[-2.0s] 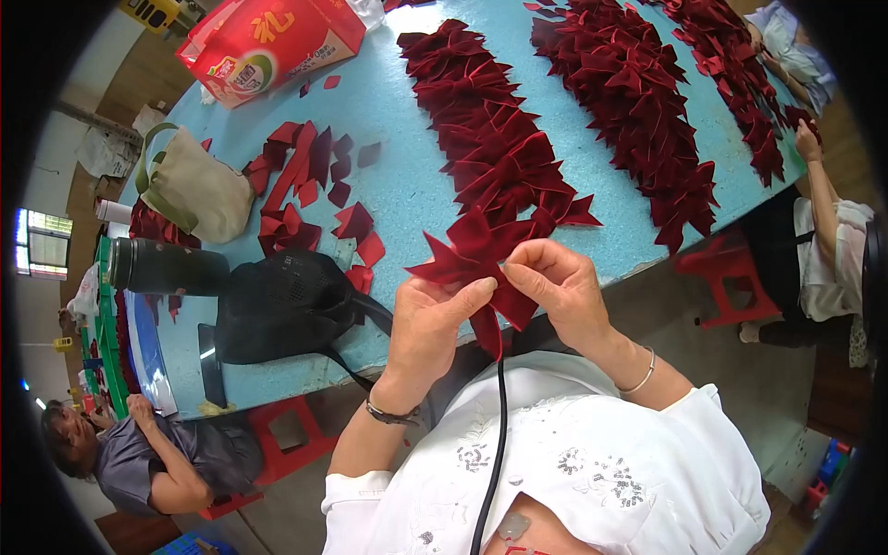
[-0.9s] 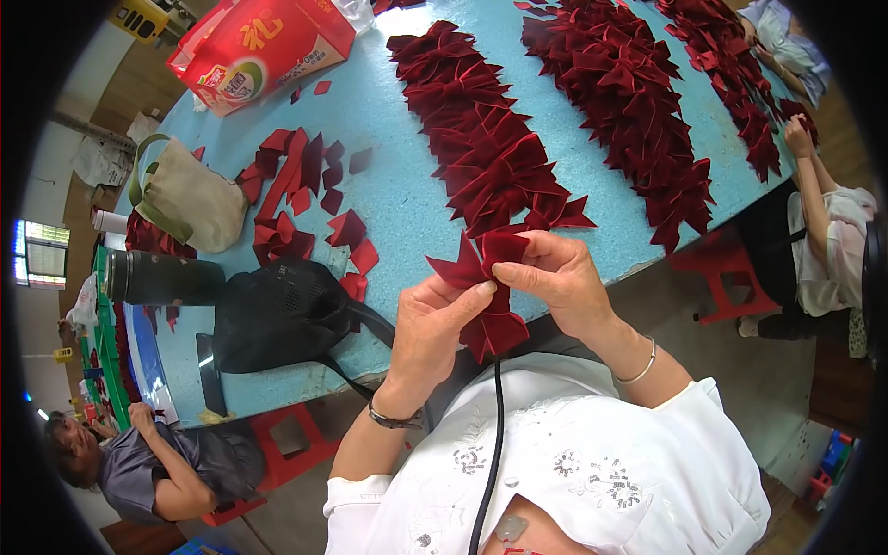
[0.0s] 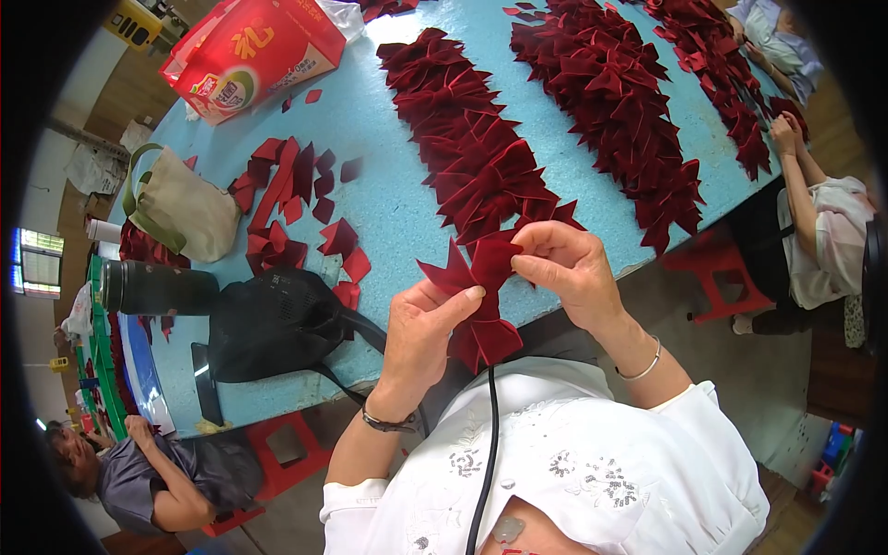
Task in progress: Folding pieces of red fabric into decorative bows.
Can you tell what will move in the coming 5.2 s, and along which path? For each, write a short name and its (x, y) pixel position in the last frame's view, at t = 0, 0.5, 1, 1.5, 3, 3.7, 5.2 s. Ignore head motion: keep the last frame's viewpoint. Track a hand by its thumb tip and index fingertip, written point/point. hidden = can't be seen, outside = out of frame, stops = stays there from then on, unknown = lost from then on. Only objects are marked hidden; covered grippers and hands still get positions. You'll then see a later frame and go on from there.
left hand: (473, 290)/(480, 278) (474, 288)/(480, 273) (478, 283)/(483, 276) (488, 291)/(493, 279) (498, 266)/(496, 248) (502, 275)/(500, 250) (497, 278)/(496, 267)
right hand: (524, 251)/(520, 253) (527, 248)/(519, 248) (518, 260)/(515, 243) (518, 260)/(514, 239) (518, 248)/(509, 228) (509, 245)/(503, 245) (497, 239)/(490, 244)

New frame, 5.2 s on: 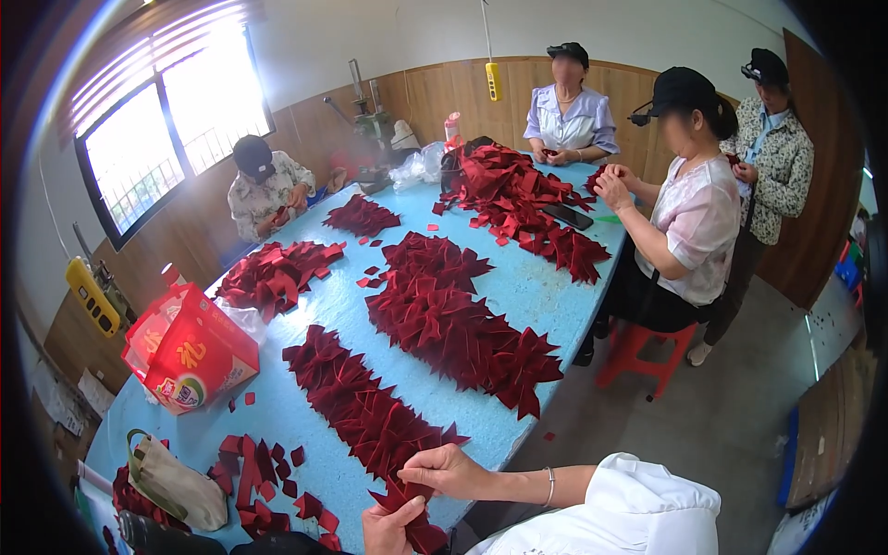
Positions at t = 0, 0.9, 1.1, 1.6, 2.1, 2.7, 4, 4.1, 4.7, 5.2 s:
dark red velvet bow: (415, 512) (411, 508) (413, 507) (387, 500) (385, 505) (402, 505) (423, 512) (425, 510) (427, 510) (421, 515)
left hand: (416, 497)/(416, 491) (413, 494)/(411, 485) (415, 493)/(412, 484) (381, 480)/(385, 474) (358, 493)/(373, 483) (382, 503)/(394, 501) (419, 521)/(418, 508) (419, 518)/(418, 505) (429, 512)/(417, 506) (423, 521)/(414, 519)
right hand: (403, 475)/(404, 479) (399, 476)/(405, 483) (401, 480)/(406, 482) (423, 435)/(417, 435) (416, 502)/(412, 500) (421, 487)/(416, 481) (438, 507)/(428, 492) (440, 507)/(430, 490) (449, 500)/(442, 482) (435, 505)/(430, 490)

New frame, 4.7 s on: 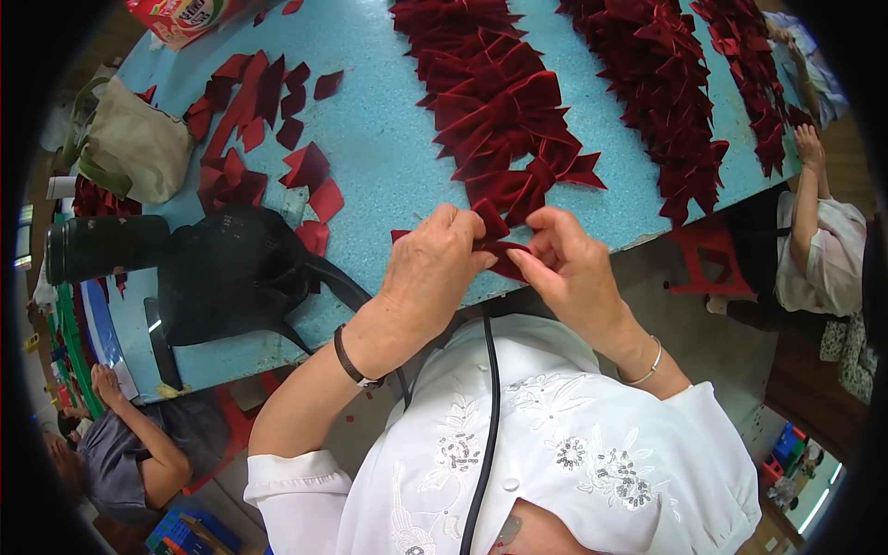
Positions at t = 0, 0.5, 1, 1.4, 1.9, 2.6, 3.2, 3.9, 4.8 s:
left hand: (483, 254)/(473, 235) (472, 266)/(461, 257) (465, 266)/(457, 260) (467, 262)/(464, 242) (469, 248)/(457, 241) (462, 245)/(455, 243) (463, 244)/(454, 241) (456, 253)/(456, 243) (475, 231)/(454, 234)
right hand: (522, 254)/(531, 223) (502, 250)/(512, 225) (491, 238)/(499, 224) (496, 229)/(509, 230) (499, 229)/(510, 229) (503, 241)/(515, 246) (501, 239)/(515, 234) (504, 246)/(519, 261) (500, 230)/(493, 219)

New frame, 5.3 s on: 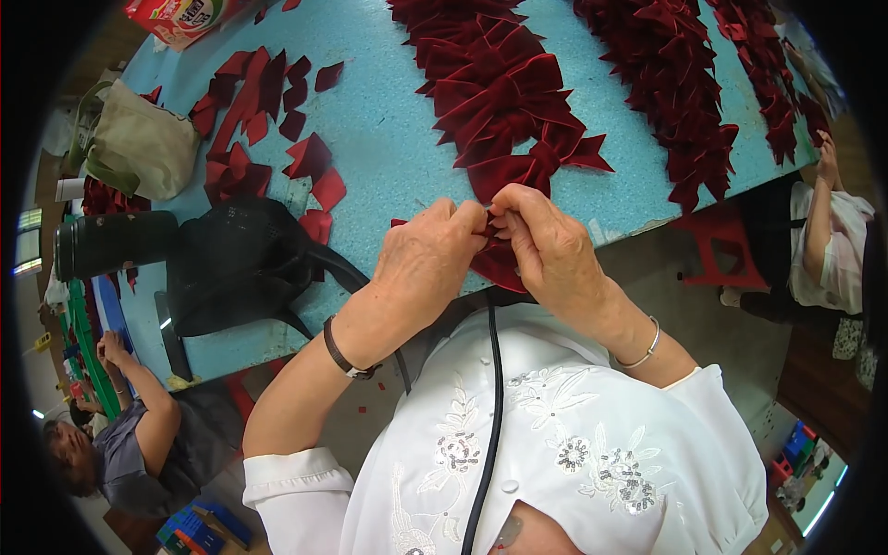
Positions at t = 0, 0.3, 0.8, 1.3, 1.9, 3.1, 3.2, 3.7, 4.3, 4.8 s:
dark red velvet bow: (481, 248) (478, 245) (475, 244) (479, 253) (479, 243) (482, 244) (481, 245) (477, 242) (479, 245) (457, 250)
left hand: (478, 241)/(467, 230) (490, 238)/(471, 223) (479, 232)/(465, 224) (470, 230)/(465, 215) (473, 235)/(465, 224) (474, 239)/(469, 230) (473, 240)/(468, 231) (474, 239)/(464, 225) (474, 238)/(468, 232) (396, 229)/(394, 223)
right hand: (514, 214)/(504, 205) (545, 213)/(537, 199) (529, 227)/(525, 212) (490, 220)/(478, 207) (532, 223)/(527, 213) (500, 235)/(508, 236) (499, 237)/(507, 238) (531, 213)/(540, 214) (510, 209)/(518, 208) (490, 234)/(497, 226)

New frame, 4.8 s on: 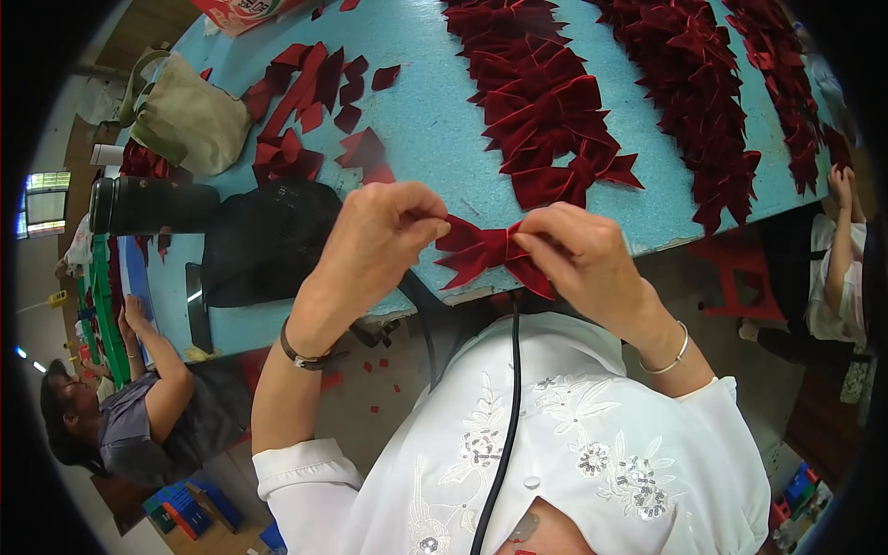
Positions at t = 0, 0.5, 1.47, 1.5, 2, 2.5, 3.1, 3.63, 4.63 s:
dark red velvet bow: (495, 247) (485, 253) (486, 250) (486, 251) (488, 251) (486, 236) (487, 236) (472, 236) (475, 243)
left hand: (441, 223)/(438, 217) (466, 233)/(470, 225) (460, 270)/(460, 266) (455, 270)/(455, 266) (451, 240)/(455, 236) (457, 266)/(475, 247) (438, 268)/(444, 249) (462, 273)/(450, 257) (375, 449)/(354, 445)
right hand: (527, 235)/(534, 228) (492, 250)/(495, 245) (496, 243)/(500, 241) (495, 244)/(500, 241) (492, 253)/(497, 244) (494, 238)/(500, 229) (495, 239)/(503, 231) (503, 236)/(505, 228) (452, 390)/(415, 363)

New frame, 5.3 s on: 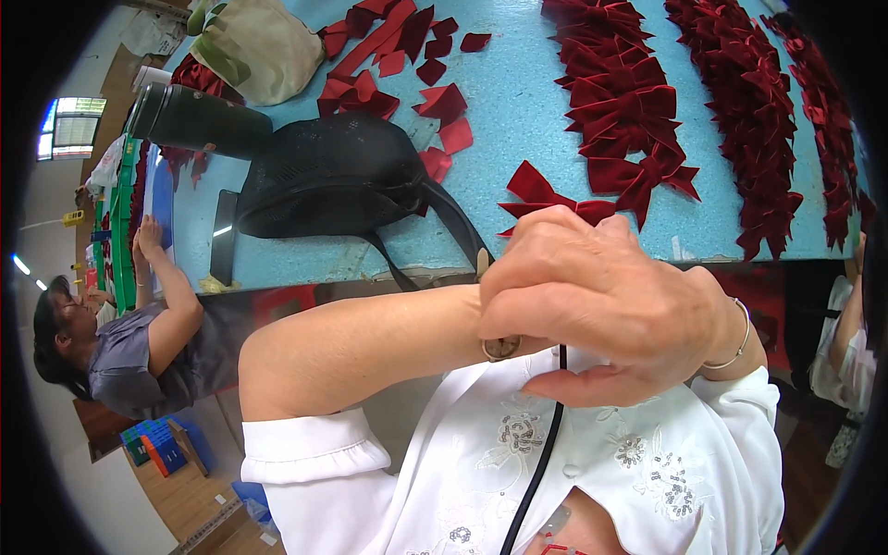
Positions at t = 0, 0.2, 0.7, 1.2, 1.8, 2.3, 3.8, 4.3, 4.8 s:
left hand: (134, 269)/(131, 241) (135, 262)/(132, 235) (129, 262)/(124, 222) (133, 239)/(127, 207) (134, 229)/(127, 188) (150, 255)/(142, 220) (509, 238)/(517, 232) (525, 220)/(530, 211) (525, 250)/(532, 231)
right hand: (540, 371)/(497, 326) (527, 370)/(499, 297) (526, 367)/(502, 300) (532, 363)/(514, 291) (528, 368)/(506, 295) (534, 377)/(511, 303) (641, 235)/(644, 223) (570, 224)/(567, 213) (563, 226)/(564, 214)

